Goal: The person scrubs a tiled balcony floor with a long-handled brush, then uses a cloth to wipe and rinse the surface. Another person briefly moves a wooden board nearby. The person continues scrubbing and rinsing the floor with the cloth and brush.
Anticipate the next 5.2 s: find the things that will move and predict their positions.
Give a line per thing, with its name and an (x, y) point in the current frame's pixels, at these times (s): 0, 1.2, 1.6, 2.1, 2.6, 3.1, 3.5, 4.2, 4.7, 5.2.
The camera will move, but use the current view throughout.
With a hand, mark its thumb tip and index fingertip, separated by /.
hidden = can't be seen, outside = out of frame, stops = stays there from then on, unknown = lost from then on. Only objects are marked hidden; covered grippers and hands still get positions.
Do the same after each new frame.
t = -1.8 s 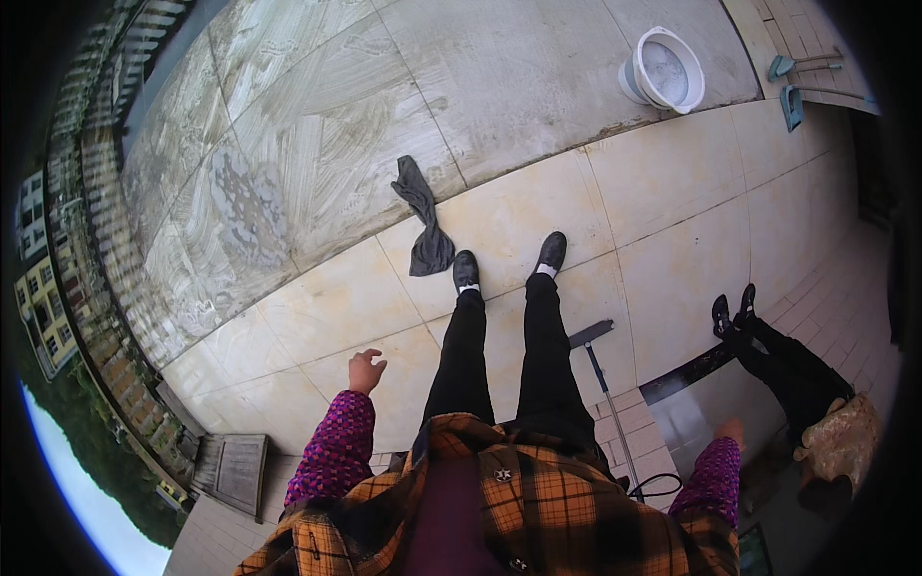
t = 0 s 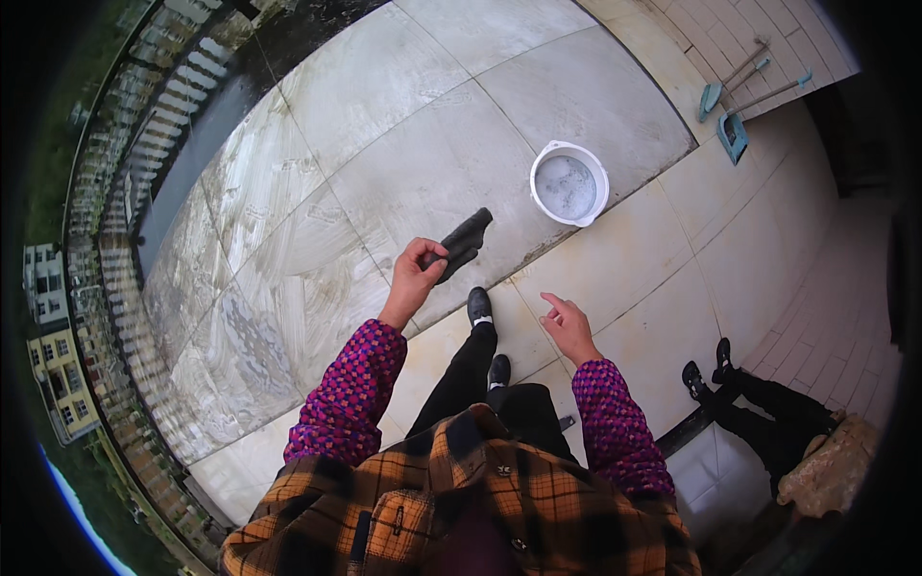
dark grey cloth: (460, 242) (401, 284) (374, 282) (350, 266) (328, 286) (342, 274) (350, 266) (341, 293) (337, 291) (353, 266)
left hand: (444, 262)/(442, 258) (381, 285)/(385, 277) (342, 299)/(355, 286) (352, 275)/(352, 283) (299, 312)/(315, 289) (319, 290)/(327, 278) (328, 271)/(334, 270) (310, 307)/(325, 298) (312, 311)/(324, 300) (333, 271)/(336, 276)
right hand: (543, 323)/(546, 298) (392, 298)/(392, 286) (338, 276)/(343, 266) (336, 277)/(331, 268) (295, 246)/(299, 246) (306, 275)/(311, 273) (324, 278)/(328, 272) (284, 266)/(293, 275) (297, 290)/(302, 287) (318, 272)/(322, 268)

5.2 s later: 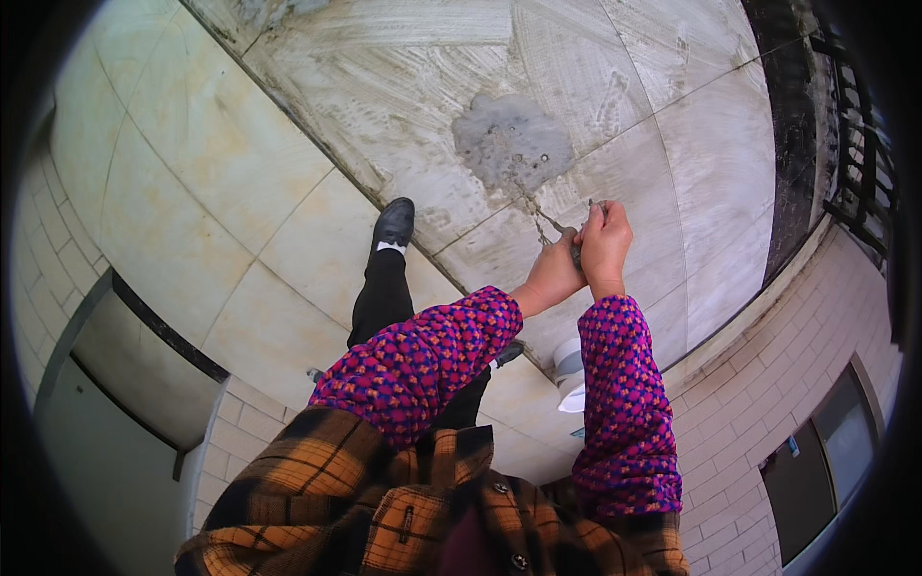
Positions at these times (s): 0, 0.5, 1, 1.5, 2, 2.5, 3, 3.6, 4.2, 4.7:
dark grey cloth: (579, 252) (560, 232) (545, 307) (599, 410) (585, 388) (578, 365) (573, 364) (591, 426) (630, 360) (638, 349)
left hand: (598, 266)/(577, 245) (572, 242)/(553, 225) (528, 326)/(545, 277) (365, 366)/(334, 351) (567, 399)/(562, 389) (545, 394)/(545, 387) (553, 394)/(552, 389) (595, 399)/(584, 381) (626, 376)/(636, 367) (620, 339)/(606, 321)
right hand: (592, 206)/(594, 209) (577, 193)/(577, 197) (567, 291)/(557, 286) (608, 418)/(603, 410) (590, 398)/(589, 396) (574, 371)/(578, 370) (571, 369)/(575, 367) (609, 458)/(605, 452) (609, 371)/(645, 340) (639, 357)/(650, 346)

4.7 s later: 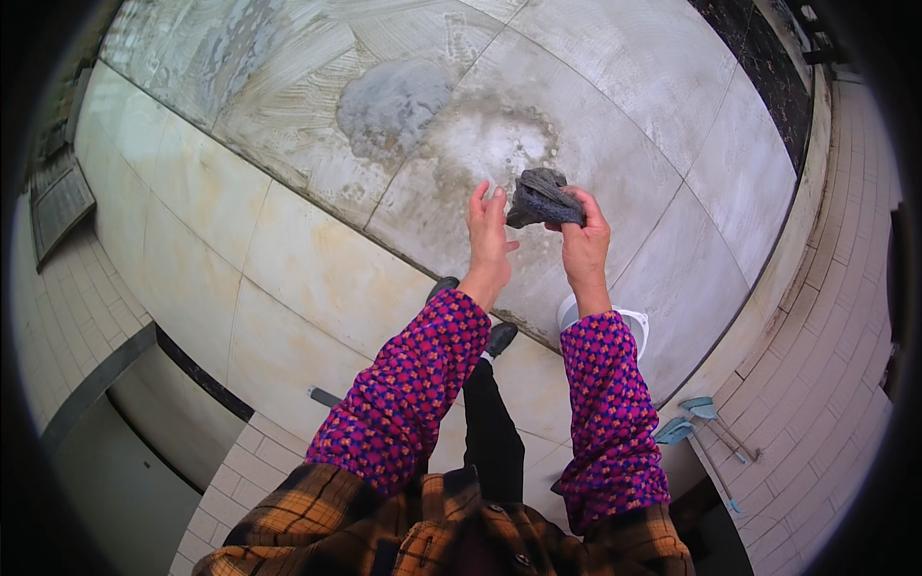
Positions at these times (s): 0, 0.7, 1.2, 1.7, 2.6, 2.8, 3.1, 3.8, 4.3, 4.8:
dark grey cloth: (543, 200) (434, 189) (377, 126) (350, 153) (377, 169) (360, 147) (353, 198) (395, 237) (376, 250) (354, 211)
left hand: (498, 191)/(495, 194) (429, 175)/(444, 175) (353, 156)/(357, 156) (322, 138)/(358, 151) (347, 148)/(374, 156) (323, 159)/(353, 179) (358, 174)/(378, 178) (387, 211)/(396, 206) (381, 252)/(391, 236) (355, 234)/(375, 222)
right hand: (556, 214)/(561, 190) (418, 193)/(434, 193) (389, 103)/(400, 101) (354, 169)/(362, 160) (399, 128)/(399, 144) (367, 155)/(374, 159) (326, 240)/(333, 222) (399, 260)/(425, 250) (396, 232)/(404, 221) (373, 167)/(375, 170)

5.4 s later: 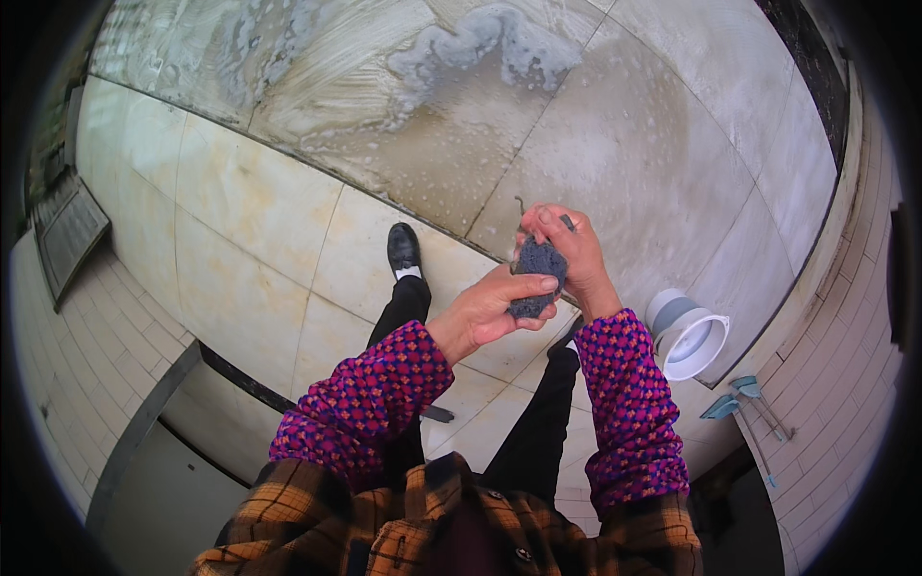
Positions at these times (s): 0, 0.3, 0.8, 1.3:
dark grey cloth: (539, 272) (531, 196) (548, 212) (545, 321)
left hand: (550, 279)/(555, 278) (563, 207)/(558, 200) (558, 242)/(550, 225) (538, 333)/(578, 331)
right hand: (545, 213)/(535, 237) (515, 159)/(526, 167) (583, 177)/(569, 153) (585, 254)/(537, 285)

